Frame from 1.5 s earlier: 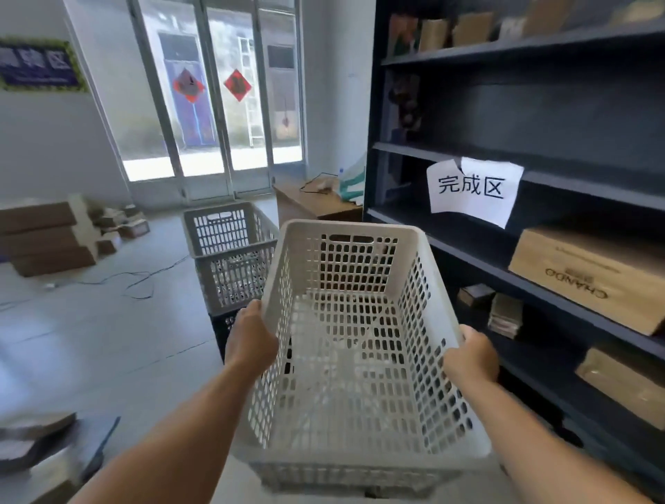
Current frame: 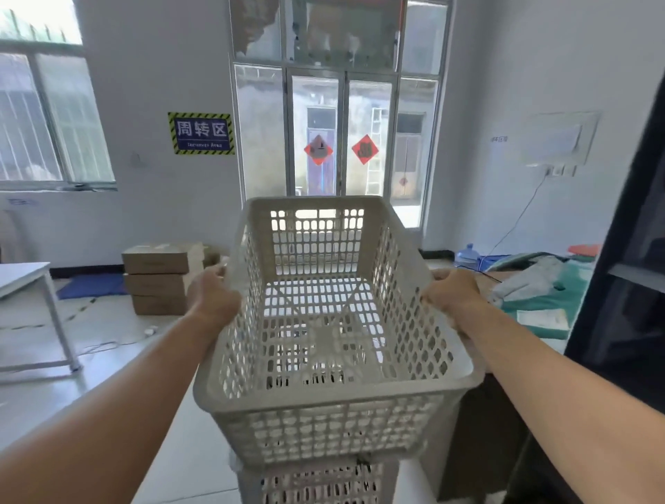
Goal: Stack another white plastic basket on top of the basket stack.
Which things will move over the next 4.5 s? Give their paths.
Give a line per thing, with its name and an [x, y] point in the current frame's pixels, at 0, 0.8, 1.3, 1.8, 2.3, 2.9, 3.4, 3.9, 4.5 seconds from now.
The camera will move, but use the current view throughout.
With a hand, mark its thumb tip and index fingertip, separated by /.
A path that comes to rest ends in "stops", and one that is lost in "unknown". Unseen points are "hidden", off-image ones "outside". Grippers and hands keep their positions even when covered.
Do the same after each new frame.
white plastic basket: [332, 327] [317, 334] [316, 330] [313, 331] [313, 334] [312, 336] stops
left hand: [233, 293]/[235, 274] [244, 293]/[241, 291] [292, 313]/[267, 287] [298, 348]/[298, 335] [294, 357]/[297, 330] [291, 356]/[294, 331] [294, 368]/[290, 327] [263, 327]/[208, 312] [268, 343]/[217, 325]
right hand: [426, 296]/[417, 282] [391, 290]/[389, 291] [333, 311]/[343, 290] [318, 346]/[320, 334] [332, 350]/[341, 336] [332, 347]/[342, 334] [328, 352]/[339, 333] [361, 317]/[417, 295] [362, 328]/[419, 310]

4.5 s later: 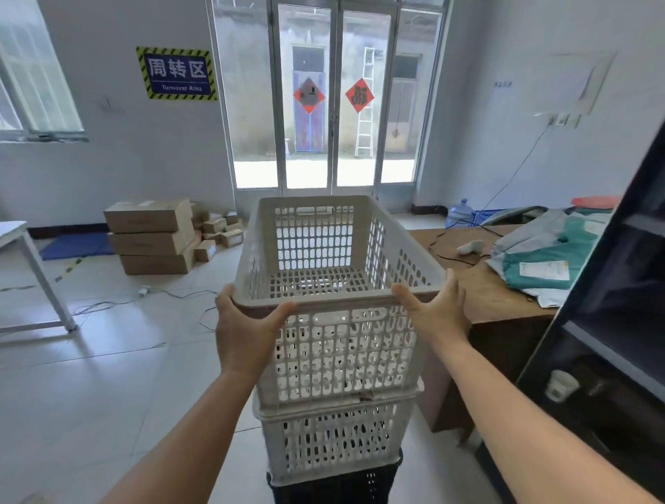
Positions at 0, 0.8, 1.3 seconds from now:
white plastic basket: [335, 296] [333, 299] [338, 322]
left hand: [294, 303]/[235, 285] [300, 309]/[232, 285] [323, 356]/[253, 291]
right hand: [392, 284]/[448, 265] [390, 292]/[462, 272] [372, 355]/[415, 278]

